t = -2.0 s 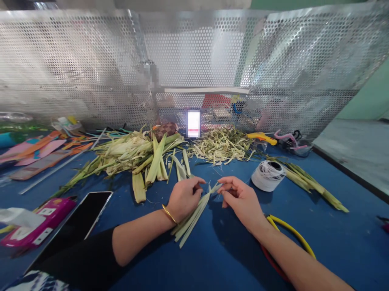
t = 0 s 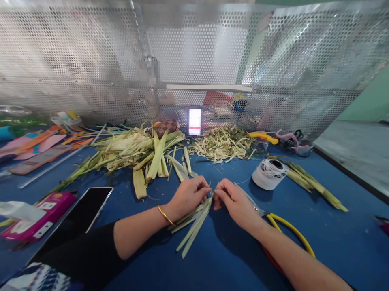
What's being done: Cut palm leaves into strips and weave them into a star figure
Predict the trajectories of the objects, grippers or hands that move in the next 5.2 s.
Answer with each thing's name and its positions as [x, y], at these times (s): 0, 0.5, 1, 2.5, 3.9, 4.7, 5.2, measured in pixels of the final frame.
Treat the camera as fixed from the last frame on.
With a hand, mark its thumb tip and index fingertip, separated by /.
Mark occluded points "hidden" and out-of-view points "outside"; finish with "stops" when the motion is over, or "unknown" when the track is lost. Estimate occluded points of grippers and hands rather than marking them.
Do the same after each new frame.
bundle of pale green palm leaf strips: [198, 220] [197, 223] [198, 202] [198, 164] [200, 167] [199, 168] [197, 168]
scissors with red and yellow handles: [275, 222] [275, 222] [275, 222] [260, 252] [260, 268] [252, 279] [254, 278]
left hand: [210, 189]/[208, 194] [213, 184]/[211, 185] [223, 180]/[220, 183] [211, 169]/[206, 171] [207, 171]/[206, 174] stops
right hand: [214, 188]/[218, 197] [210, 194]/[213, 201] [233, 175]/[228, 177] [280, 223]/[234, 227] [255, 210]/[226, 227] [244, 211]/[217, 227] [246, 217]/[214, 221]

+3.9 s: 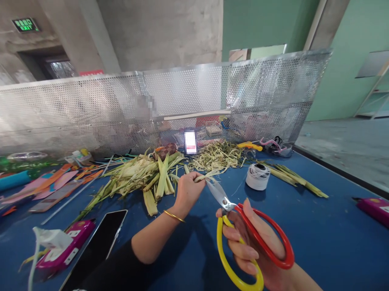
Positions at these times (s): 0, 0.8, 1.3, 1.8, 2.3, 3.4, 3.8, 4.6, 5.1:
bundle of pale green palm leaf strips: [200, 178] [200, 179] [198, 180] [195, 197] [199, 197] [207, 207] [201, 204] [193, 198] [189, 200]
scissors with red and yellow handles: [239, 224] [232, 226] [232, 223] [240, 203] [234, 205] [234, 205] [234, 205] [237, 197] [229, 176]
left hand: [206, 180]/[206, 183] [204, 180]/[205, 182] [204, 181]/[206, 183] [211, 180]/[205, 183] [204, 176]/[210, 178] [222, 189]/[219, 193] [213, 181]/[215, 185] [204, 174]/[206, 178] [199, 170]/[201, 176]
right hand: [242, 200]/[223, 215] [234, 201]/[217, 215] [234, 204]/[214, 214] [243, 205]/[244, 203] [205, 186]/[206, 189] [219, 178]/[217, 181] [225, 172]/[224, 175] [251, 201]/[243, 195] [232, 186]/[228, 169]

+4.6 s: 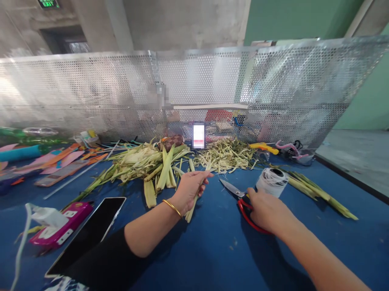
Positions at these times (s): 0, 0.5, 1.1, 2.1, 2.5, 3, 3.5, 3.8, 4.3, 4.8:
bundle of pale green palm leaf strips: [196, 196] [191, 198] [192, 197] [203, 199] [218, 202] [241, 217] [229, 187] [228, 208] [219, 205] [229, 218]
scissors with red and yellow handles: [244, 201] [240, 178] [238, 185] [241, 185] [238, 187] stops
left hand: [211, 171]/[213, 177] [206, 166]/[207, 173] [203, 167]/[206, 172] [211, 173]/[216, 175] [220, 178]/[225, 177] [224, 192]/[234, 183] [229, 198]/[236, 206] [226, 201]/[237, 202] [232, 194]/[238, 205] [244, 221]/[246, 219]
right hand: [260, 208]/[251, 200] [241, 189]/[239, 170] [235, 195]/[235, 175] [245, 189]/[244, 178] [219, 197]/[218, 200] [228, 198]/[230, 204] [233, 192]/[233, 188] [239, 193]/[228, 186] [235, 190]/[231, 195] [226, 194]/[233, 204]

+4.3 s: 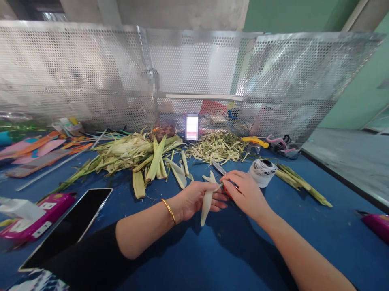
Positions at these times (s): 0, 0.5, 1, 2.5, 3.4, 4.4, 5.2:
bundle of pale green palm leaf strips: [209, 196] [218, 207] [214, 185] [216, 191] [220, 199] [207, 187] [224, 207]
left hand: [222, 184]/[227, 195] [232, 210]/[234, 208] [211, 174]/[219, 182] [217, 182]/[222, 185] [227, 189]/[232, 201] [210, 177]/[217, 179] [236, 208]/[237, 215]
right hand: [225, 181]/[221, 186] [217, 185]/[222, 195] [225, 183]/[224, 187] [230, 181]/[225, 185] [223, 186]/[214, 188] [224, 191]/[225, 195] [217, 186]/[217, 188]

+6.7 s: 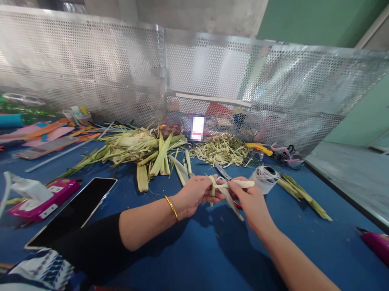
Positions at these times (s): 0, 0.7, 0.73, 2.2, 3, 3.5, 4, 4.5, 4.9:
bundle of pale green palm leaf strips: [221, 187] [213, 184] [213, 184] [222, 189] [225, 189] [215, 183] [221, 187] stops
left hand: [217, 176]/[225, 185] [210, 172]/[217, 176] [212, 173]/[219, 178] [228, 192]/[224, 196] [231, 195]/[226, 196] [216, 179]/[213, 180] [226, 186]/[222, 189] stops
right hand: [228, 181]/[228, 187] [221, 193]/[212, 189] [221, 194]/[214, 190] [225, 183]/[226, 195] [226, 184]/[232, 197] [228, 190]/[223, 184] [237, 179]/[235, 186] [230, 184]/[230, 196] [229, 184]/[233, 198]

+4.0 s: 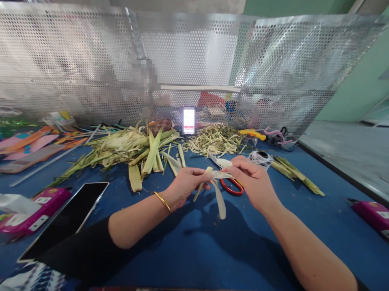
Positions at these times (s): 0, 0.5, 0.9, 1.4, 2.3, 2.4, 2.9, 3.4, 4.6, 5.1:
bundle of pale green palm leaf strips: [213, 177] [213, 177] [214, 176] [214, 176] [215, 181] [215, 181] [217, 186] [222, 198] [213, 181] [205, 181]
left hand: [217, 175]/[215, 179] [215, 173]/[214, 174] [217, 174]/[215, 176] [214, 175]/[215, 176] [217, 179]/[218, 180] [217, 180]/[219, 181] [219, 184]/[219, 190] [228, 198]/[226, 205] [219, 177]/[213, 183] [217, 177]/[214, 180]
right hand: [227, 168]/[226, 175] [221, 173]/[223, 185] [221, 174]/[226, 187] [221, 177]/[224, 186] [219, 178]/[223, 187] [220, 178]/[223, 187] [219, 178]/[221, 184] [218, 177]/[222, 183] [219, 179]/[226, 190] [216, 184]/[211, 184]

